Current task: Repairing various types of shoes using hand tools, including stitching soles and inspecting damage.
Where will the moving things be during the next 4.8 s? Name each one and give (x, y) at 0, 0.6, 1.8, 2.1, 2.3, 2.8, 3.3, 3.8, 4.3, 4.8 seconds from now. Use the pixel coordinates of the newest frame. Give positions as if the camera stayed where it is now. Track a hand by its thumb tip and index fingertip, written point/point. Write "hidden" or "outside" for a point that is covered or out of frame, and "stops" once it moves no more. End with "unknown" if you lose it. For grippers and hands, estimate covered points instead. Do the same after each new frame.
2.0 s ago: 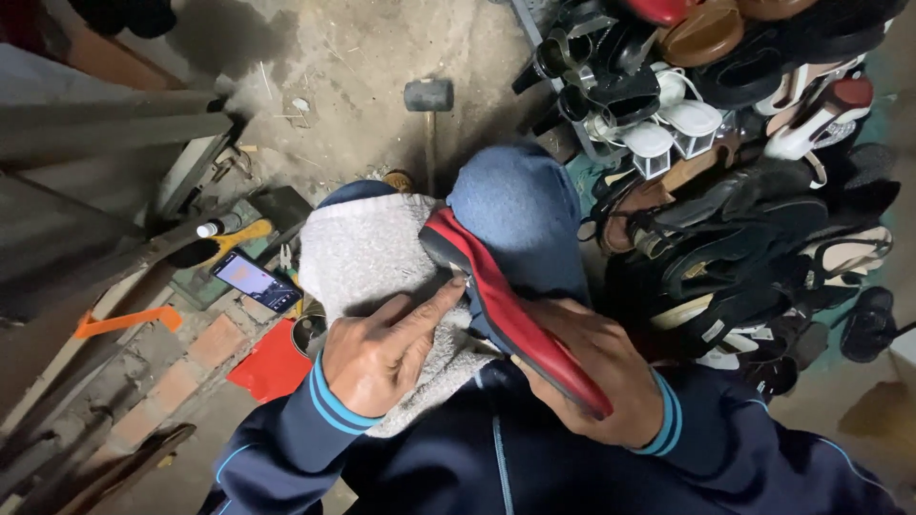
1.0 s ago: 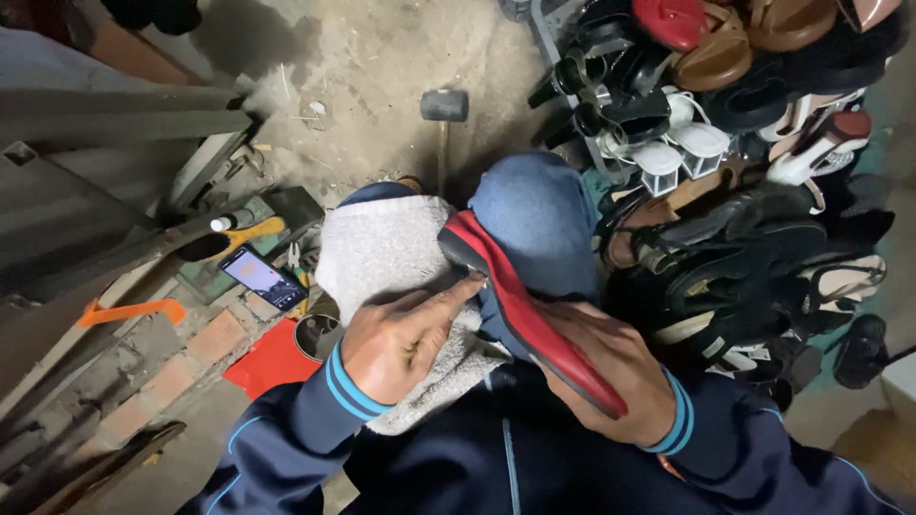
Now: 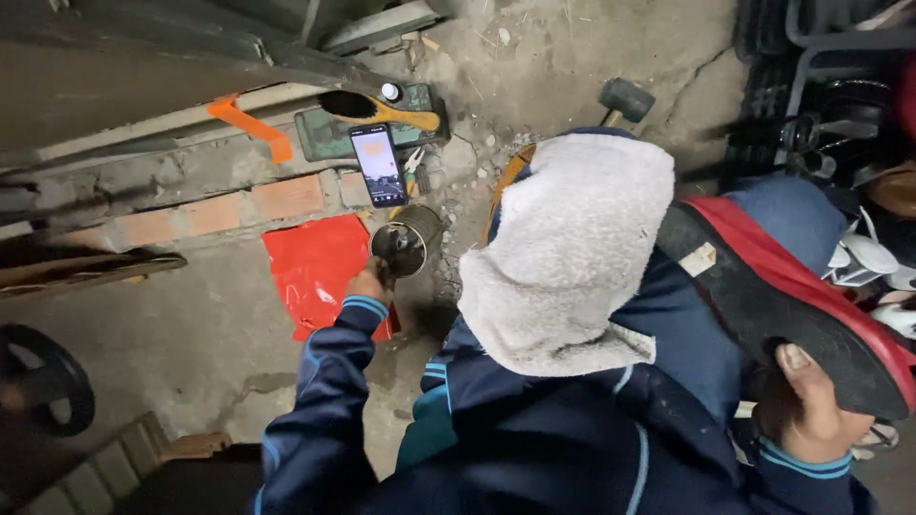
red flat shoe with black sole: (784, 303) (786, 298) (781, 307) (785, 318) (804, 324) (776, 318) (761, 313) (791, 325) (762, 351) (781, 360)
thin awl with wooden handle: hidden (400, 254) (395, 246) (528, 256) (577, 248) (754, 330) (766, 313) (753, 313) (689, 306) (705, 308)
left hand: (390, 277)/(382, 263) (410, 278)/(415, 255) (346, 239)/(373, 230) (521, 260)/(521, 238) (570, 267)/(578, 234) (733, 354)/(760, 326) (746, 336)/(772, 309) (728, 333)/(759, 310) (657, 311)/(704, 300) (687, 322)/(719, 308)
right hand: (791, 342)/(801, 346) (801, 350)/(814, 342) (785, 351)/(822, 328) (786, 364)/(810, 344) (805, 366)/(819, 334) (797, 364)/(804, 326) (777, 359)/(792, 327) (794, 371)/(782, 355) (746, 400)/(774, 338) (778, 390)/(798, 346)

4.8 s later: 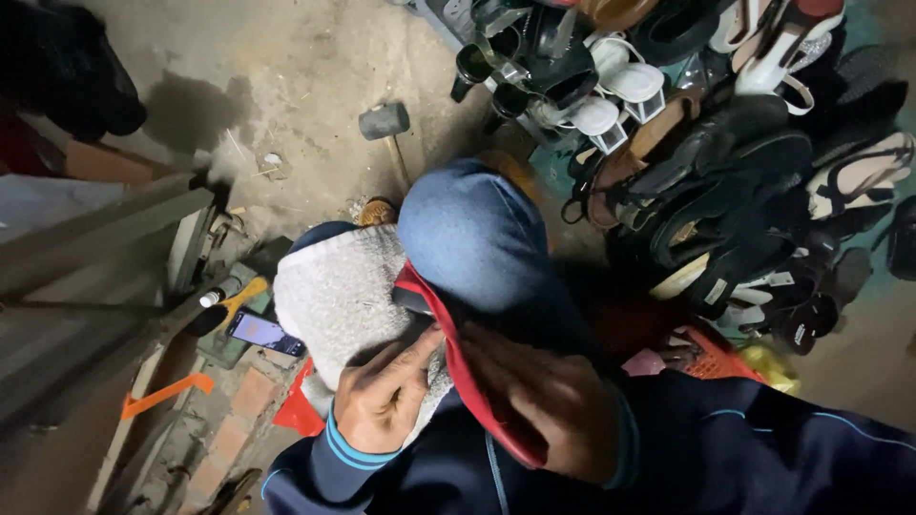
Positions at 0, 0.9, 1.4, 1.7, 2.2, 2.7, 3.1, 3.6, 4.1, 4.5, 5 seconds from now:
red flat shoe with black sole: (465, 369) (463, 376) (471, 359) (453, 406) (478, 326) (498, 340) (486, 320) (506, 323) (506, 305) (506, 320) (550, 287)
thin awl with wooden handle: (426, 340) (423, 346) (423, 343) (319, 437) (382, 288) (378, 358) (441, 374) (455, 334) (440, 342) (431, 343) (390, 391)
left hand: (421, 363)/(436, 330) (422, 363)/(438, 332) (418, 370)/(430, 331) (311, 440)/(338, 433) (428, 289)/(363, 243) (416, 367)/(366, 324) (442, 400)/(452, 365) (459, 357)/(467, 323) (445, 363)/(451, 327) (439, 355)/(453, 329) (395, 392)/(412, 358)
right hand: (489, 390)/(465, 350) (481, 396)/(464, 359) (491, 404)/(466, 354) (504, 468)/(470, 426) (568, 391)/(535, 356) (553, 325)/(549, 284) (534, 292)/(538, 267) (574, 320)/(568, 240) (564, 315)/(548, 303) (548, 338)/(549, 342) (556, 283)/(573, 255)

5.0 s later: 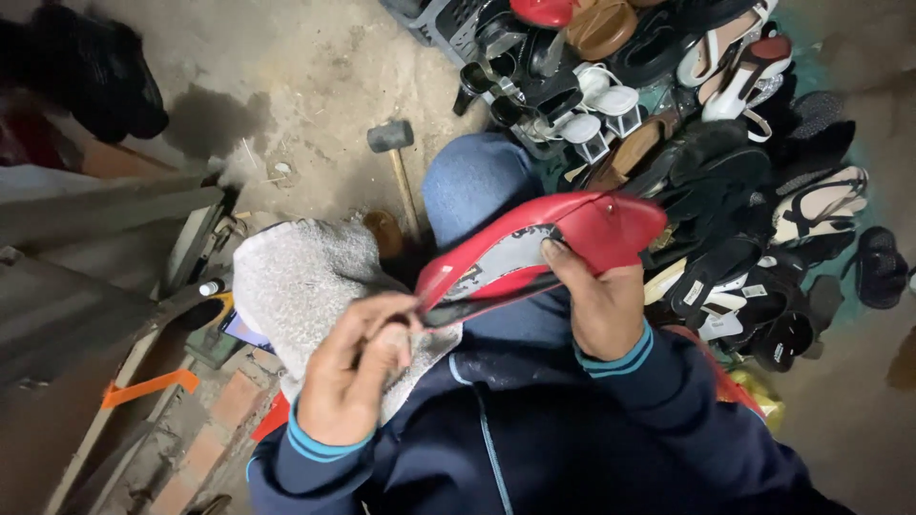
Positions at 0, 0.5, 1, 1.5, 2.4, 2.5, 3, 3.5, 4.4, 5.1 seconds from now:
red flat shoe with black sole: (541, 255) (524, 257) (517, 244) (517, 255) (439, 339) (440, 344) (460, 313) (449, 313) (432, 294) (448, 327)
thin awl with wooden handle: (394, 323) (424, 300) (382, 264) (424, 269) (386, 311) (382, 313) (400, 280) (385, 306) (402, 307) (286, 349)
left hand: (399, 325)/(416, 295) (467, 297)/(452, 274) (395, 274)/(394, 247) (426, 285)/(443, 254) (385, 331)/(404, 295) (380, 328)/(402, 293) (399, 298)/(417, 266) (391, 322)/(402, 288) (402, 323)/(423, 286) (321, 342)/(305, 318)
right hand: (546, 251)/(562, 225) (521, 261)/(526, 233) (513, 253)/(529, 221) (510, 260)/(530, 228) (456, 347)/(444, 293) (462, 340)/(435, 298) (496, 295)/(456, 262) (486, 409)/(464, 272) (467, 354)/(459, 278) (495, 351)/(478, 304)

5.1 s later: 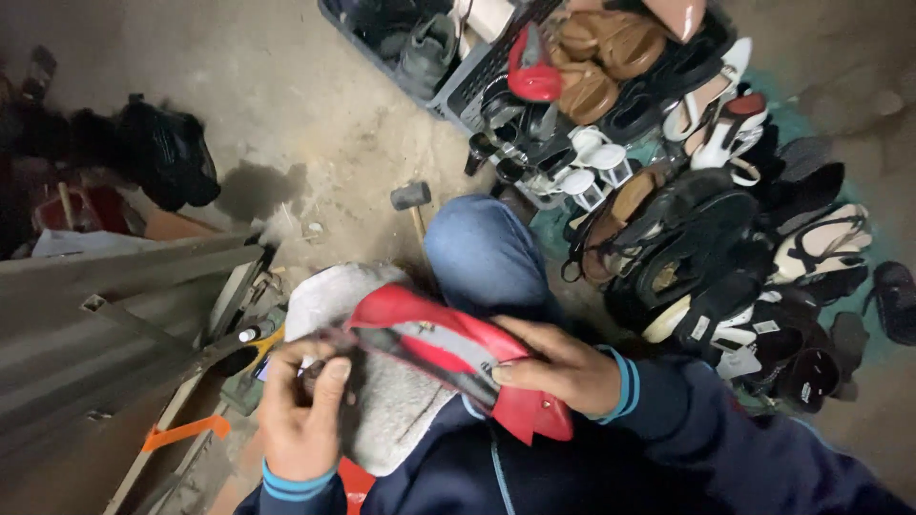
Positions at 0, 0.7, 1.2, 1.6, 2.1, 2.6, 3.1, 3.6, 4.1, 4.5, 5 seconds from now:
red flat shoe with black sole: (458, 358) (416, 337) (535, 204) (603, 83) (584, 86) stops
thin awl with wooden handle: (315, 372) (281, 391) (306, 404) (359, 358) (351, 347) (350, 347) (344, 352) (344, 317) (432, 428) (300, 394) (242, 360)
brown Nike sandal: hidden hidden hidden hidden (686, 402) (686, 402) (655, 392) (771, 447) (576, 383) (414, 314) (348, 282)
left hand: (345, 365)/(332, 345) (318, 383)/(295, 359) (332, 399)/(311, 367) (376, 350)/(372, 340) (363, 345)/(366, 332) (363, 339)/(361, 339) (352, 352)/(348, 351) (360, 317)/(358, 299) (482, 448)/(432, 342) (283, 350)/(290, 342) (232, 329)/(256, 346)
right hand: (499, 372)/(483, 333) (478, 337)/(456, 282) (619, 245)/(589, 227) (655, 107)/(631, 105) (878, 393)/(877, 401) (709, 430)/(742, 416) (657, 410)/(655, 404) (780, 467)/(769, 464) (639, 445)/(642, 440) (493, 341)/(472, 292) (513, 314)/(495, 322)

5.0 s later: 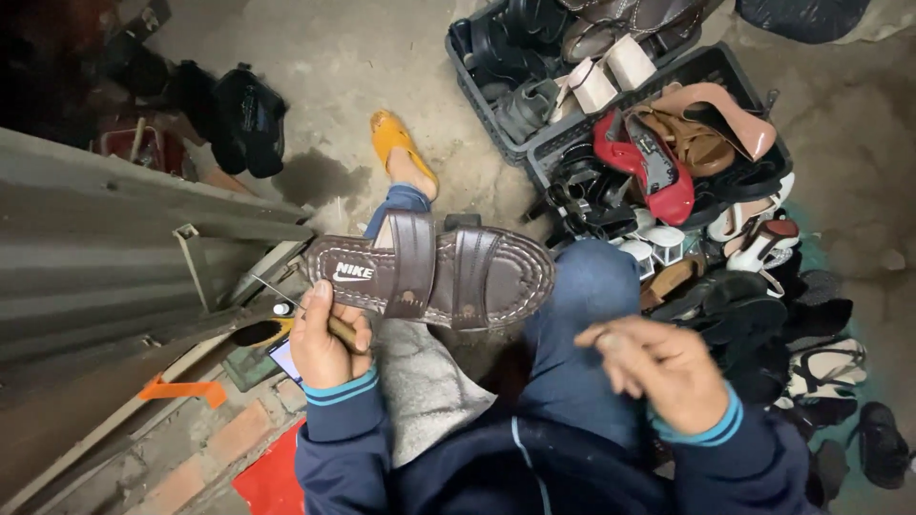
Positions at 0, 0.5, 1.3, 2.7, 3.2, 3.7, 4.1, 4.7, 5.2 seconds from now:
thin awl with wooden handle: (322, 318) (365, 338) (452, 404) hidden hidden hidden hidden hidden hidden
stout awl with dark handle: hidden hidden hidden hidden hidden (319, 366) (448, 344) (529, 298) (527, 297)
brown Nike sandal: (432, 275) (451, 248) (499, 327) (506, 375) (491, 340) (500, 350) (521, 328) (531, 323) (528, 320)
dark stitching thread: (598, 340) (503, 418) hidden hidden hidden hidden hidden hidden hidden
left hand: (323, 285)/(337, 308) (365, 309)/(374, 293) (402, 359)/(444, 341) (303, 438)/(301, 433) unknown
right hand: (606, 337)/(580, 342) (525, 479)/(510, 455) (647, 358)/(585, 339) (511, 322)/(557, 352) (568, 325)/(556, 326) (489, 354)/(501, 321) (558, 303)/(545, 298) (559, 297)/(543, 294) (553, 297)/(571, 311)

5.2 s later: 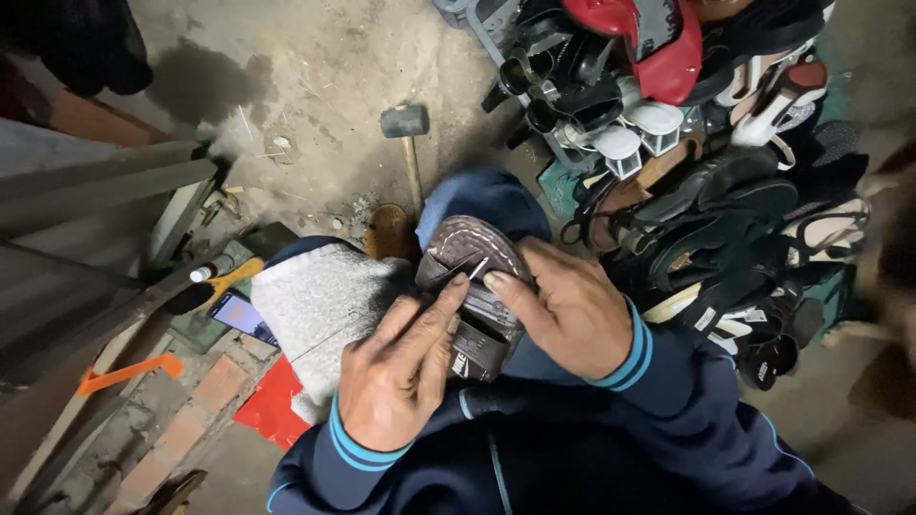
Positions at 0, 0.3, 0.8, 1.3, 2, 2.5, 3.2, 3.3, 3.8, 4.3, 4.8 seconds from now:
stout awl with dark handle: (458, 290) (409, 291) (406, 292) (413, 280) (417, 284) (334, 322) (362, 315) (368, 312) (362, 299) (372, 293) (347, 303)
brown Nike sandal: (472, 296) (441, 306) (438, 309) (439, 305) (440, 300) (400, 339) (418, 348) (422, 343) (416, 331) (422, 329) (422, 339)
dark stitching thread: hidden hidden hidden hidden hidden (467, 309) (461, 330) (467, 346) (437, 335) (413, 281) hidden
left hand: (444, 323)/(459, 280) (390, 325)/(407, 284) (396, 332)/(412, 279) (387, 331)/(423, 263) (416, 312)/(430, 256) (345, 334)/(360, 304) (378, 320)/(378, 317) (375, 313)/(379, 320) (370, 300)/(369, 314) (387, 293)/(377, 304) (372, 307)/(364, 298)
right hand: (496, 278)/(523, 285) (436, 291)/(472, 292) (436, 314)/(462, 293) (434, 309)/(460, 286) (434, 306)/(463, 290) (474, 294)/(484, 298) (476, 334)/(467, 335) (519, 353)/(498, 363) (467, 355)/(456, 348) (423, 291)/(404, 268) (403, 313)/(352, 285)

